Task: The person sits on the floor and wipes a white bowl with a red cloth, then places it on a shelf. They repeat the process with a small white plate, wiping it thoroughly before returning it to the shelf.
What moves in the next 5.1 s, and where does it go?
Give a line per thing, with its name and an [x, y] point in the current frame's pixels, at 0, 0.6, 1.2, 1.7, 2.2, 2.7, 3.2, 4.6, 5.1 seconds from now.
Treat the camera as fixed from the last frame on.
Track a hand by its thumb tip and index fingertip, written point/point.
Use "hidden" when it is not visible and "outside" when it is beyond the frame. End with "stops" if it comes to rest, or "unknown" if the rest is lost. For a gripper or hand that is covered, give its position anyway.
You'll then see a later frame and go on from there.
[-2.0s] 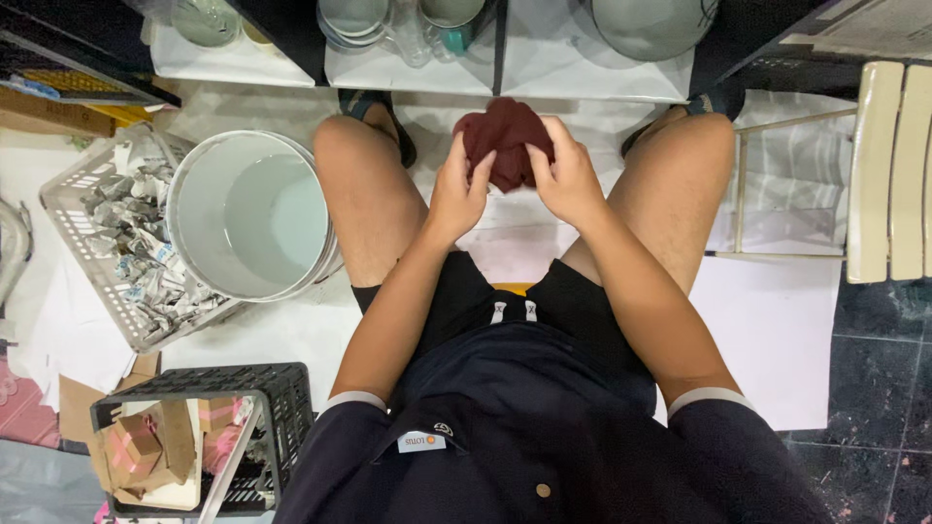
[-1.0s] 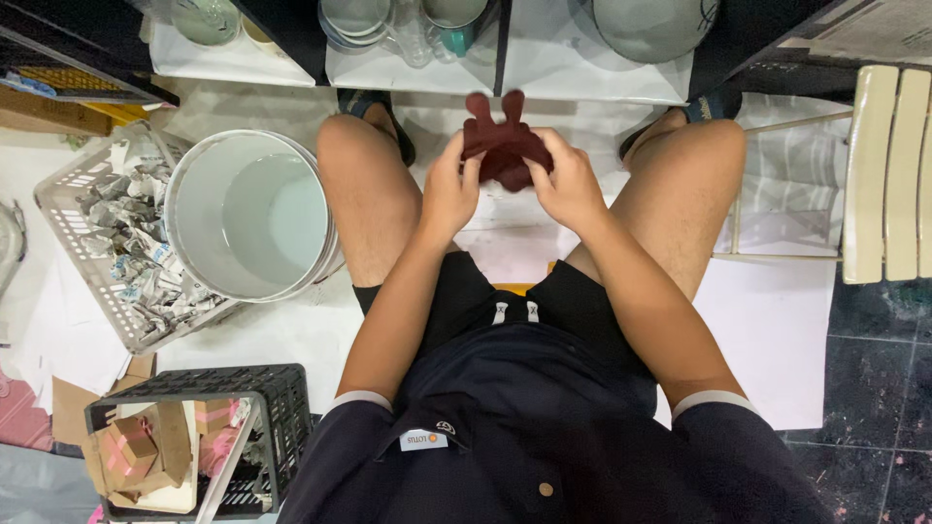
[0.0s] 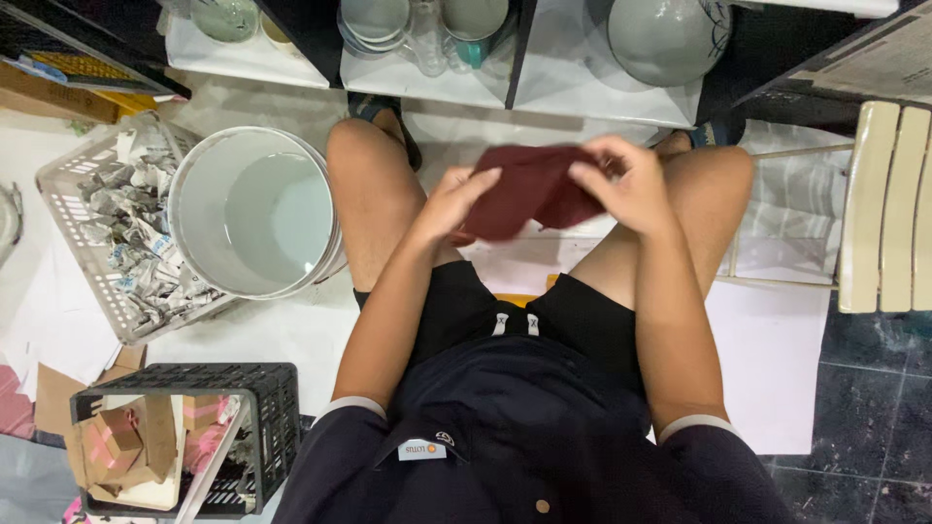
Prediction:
dark red cloth: [532, 189] [507, 168] [516, 174] [489, 182] [502, 177] [490, 165] [487, 158] [414, 171] [420, 176]
small white bowl: hidden hidden hidden [537, 190] [555, 36] hidden hidden hidden hidden
left hand: [493, 170]/[497, 194] [474, 156]/[499, 183] [480, 160]/[474, 186] [445, 149]/[472, 158] [471, 158]/[496, 182] [475, 146]/[507, 165] [482, 145]/[502, 183] [379, 152]/[413, 141] [386, 156]/[413, 146]
right hand: [572, 173]/[579, 149] [534, 233]/[530, 230] [552, 172]/[537, 176] [570, 190]/[562, 196] [568, 52]/[561, 64] [553, 11]/[547, 8] [559, 27]/[553, 29] [382, 32]/[377, 51] [330, 63]/[334, 37]

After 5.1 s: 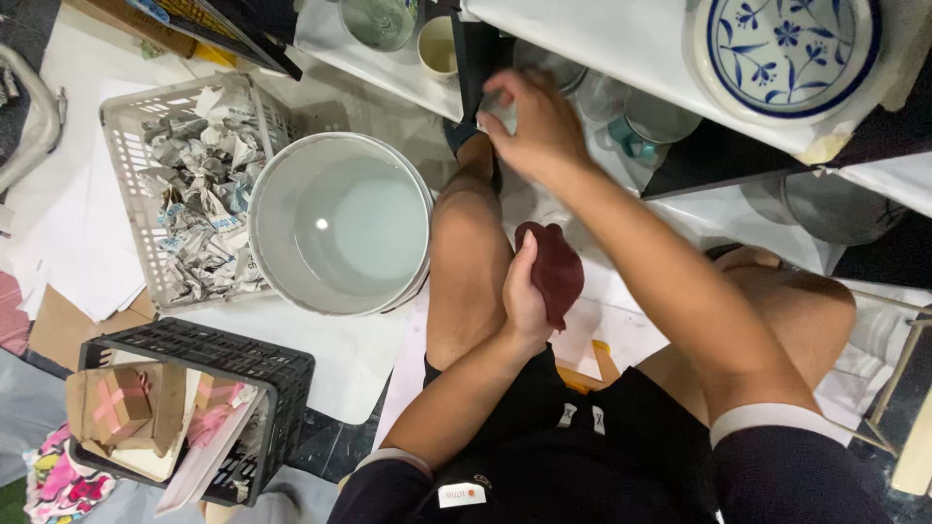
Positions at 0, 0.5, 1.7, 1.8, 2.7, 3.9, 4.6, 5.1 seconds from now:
dark red cloth: [555, 271] [550, 267] [597, 341] [598, 342] [645, 314] [683, 315] [733, 328] [645, 315]
small white plate: [550, 63] [519, 67] [665, 325] [638, 302] [604, 265] [630, 275] [640, 307] hidden
left hand: [524, 239]/[555, 236] [526, 235]/[551, 240] [617, 301]/[631, 287] [610, 298]/[623, 299] [579, 255]/[588, 279] [604, 268]/[613, 289] [629, 291]/[633, 309] [682, 309]/[694, 296]
right hand: [489, 117]/[501, 88] [518, 107]/[535, 23] [664, 390]/[709, 287] [707, 395]/[727, 287] [671, 306]/[673, 290] [733, 281]/[711, 278] [721, 342]/[705, 333] [673, 316]/[703, 271]

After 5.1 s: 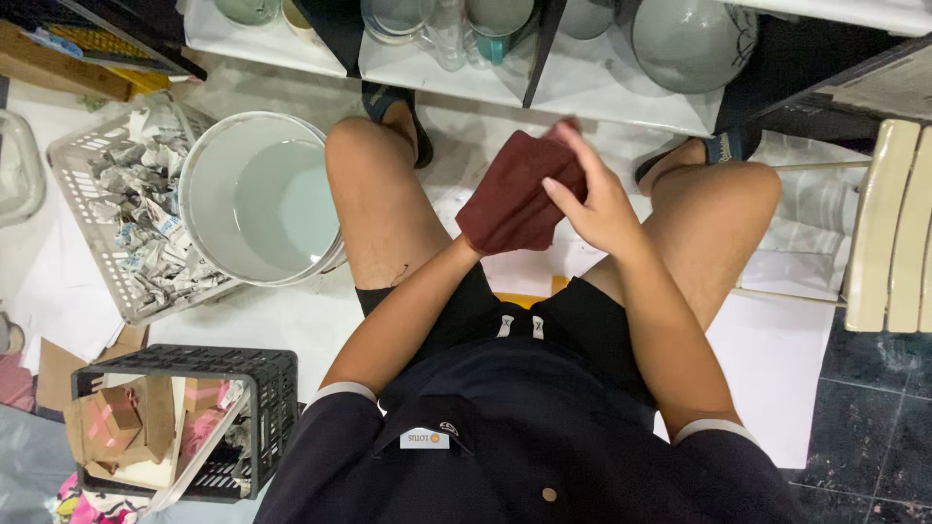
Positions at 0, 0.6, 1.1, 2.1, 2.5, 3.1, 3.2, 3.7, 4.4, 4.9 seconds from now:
dark red cloth: [520, 194] [549, 163] [544, 172] [545, 152] [530, 166] [551, 161] [548, 168] [529, 139] [531, 177] [539, 180]
left hand: [546, 176]/[563, 166] [475, 147]/[495, 142] [478, 130]/[477, 127] [521, 159]/[517, 147] [514, 149]/[507, 138] [524, 154]/[521, 134] [512, 146]/[511, 127] [505, 152]/[503, 127] [507, 156]/[509, 144] [527, 169]/[502, 170]
right hand: [544, 187]/[555, 136] [582, 155]/[581, 134] [588, 151]/[579, 137] [561, 161]/[579, 141] [557, 154]/[559, 151] [563, 166]/[579, 160] [562, 169]/[578, 162] [543, 172]/[565, 116] [548, 171]/[550, 168] [530, 189]/[543, 159]

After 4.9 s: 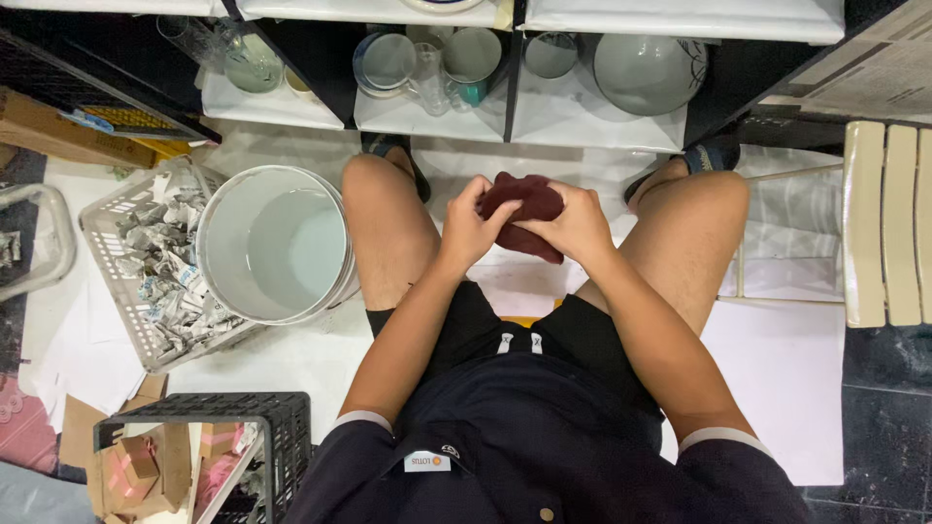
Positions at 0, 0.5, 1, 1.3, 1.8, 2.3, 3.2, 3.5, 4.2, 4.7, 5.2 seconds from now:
dark red cloth: [526, 210] [517, 207] [512, 203] [511, 203] [511, 203] [513, 204] [515, 198] [517, 195] [518, 187] [539, 206] [536, 207]
left hand: [514, 200]/[492, 203] [501, 188]/[496, 179] [507, 191]/[493, 187] [513, 200]/[496, 191] [509, 200]/[492, 195] [506, 201]/[490, 197] [508, 202]/[484, 195] [507, 197]/[486, 196] [515, 200]/[500, 181] [516, 201]/[514, 211] [514, 210]/[511, 188]
right hand: [517, 218]/[527, 190] [531, 203]/[533, 199] [513, 222]/[522, 199] [512, 227]/[521, 198] [513, 226]/[525, 197] [519, 219]/[526, 194] [528, 213]/[538, 192] [530, 211]/[537, 188] [538, 200]/[552, 188] [556, 184]/[559, 176] [545, 206]/[548, 183]

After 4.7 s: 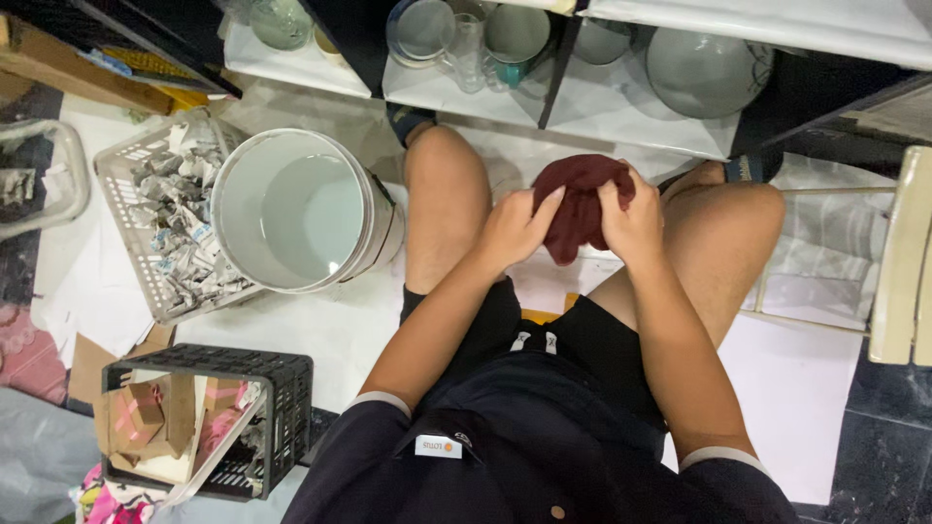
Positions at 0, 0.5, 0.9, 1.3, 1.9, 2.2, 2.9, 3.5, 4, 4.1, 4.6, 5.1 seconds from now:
dark red cloth: [581, 201] [577, 202] [571, 203] [569, 197] [567, 198] [564, 206] [564, 212] [571, 210] [567, 207] [570, 203] [565, 191] [569, 194]
left hand: [558, 193]/[552, 203] [554, 202]/[552, 179] [562, 196]/[550, 174] [546, 183]/[544, 167] [556, 192]/[538, 181] [551, 181]/[549, 174] [554, 208]/[529, 191] [545, 197]/[544, 181] [557, 197]/[527, 196] [552, 188]/[533, 190] [559, 195]/[538, 183] [543, 187]/[543, 173]
right hand: [603, 180]/[606, 171] [588, 202]/[595, 178] [584, 196]/[590, 184] [588, 200]/[590, 168] [582, 199]/[597, 189] [590, 197]/[584, 176] [581, 220]/[586, 208] [583, 217]/[578, 193] [576, 216]/[585, 198] [582, 204]/[588, 193] [576, 208]/[590, 193] [591, 194]/[591, 178]

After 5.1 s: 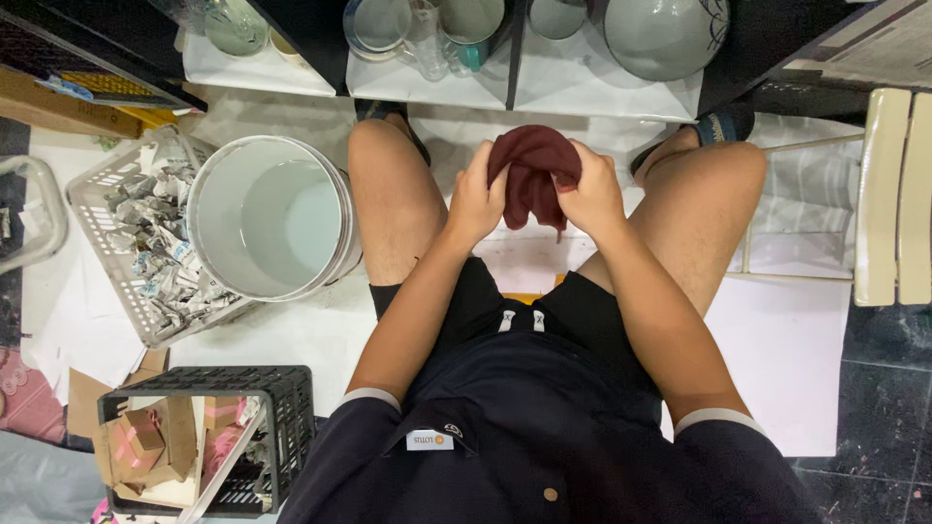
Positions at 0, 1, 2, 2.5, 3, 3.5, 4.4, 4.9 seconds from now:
dark red cloth: [533, 170] [535, 162] [532, 178] [531, 174] [533, 171] [532, 178] [532, 192] [541, 180]
left hand: [506, 166]/[504, 151] [494, 153]/[494, 132] [500, 158]/[503, 153] [510, 169]/[489, 160] [504, 162]/[499, 158] [517, 170]/[486, 174] [518, 177]/[492, 181] [525, 182]/[514, 171]
right hand: [554, 167]/[552, 151] [555, 155]/[556, 135] [549, 171]/[551, 155] [539, 184]/[550, 161] [554, 163]/[554, 145] [545, 184]/[551, 164] [540, 195]/[548, 174] [550, 182]/[562, 162]

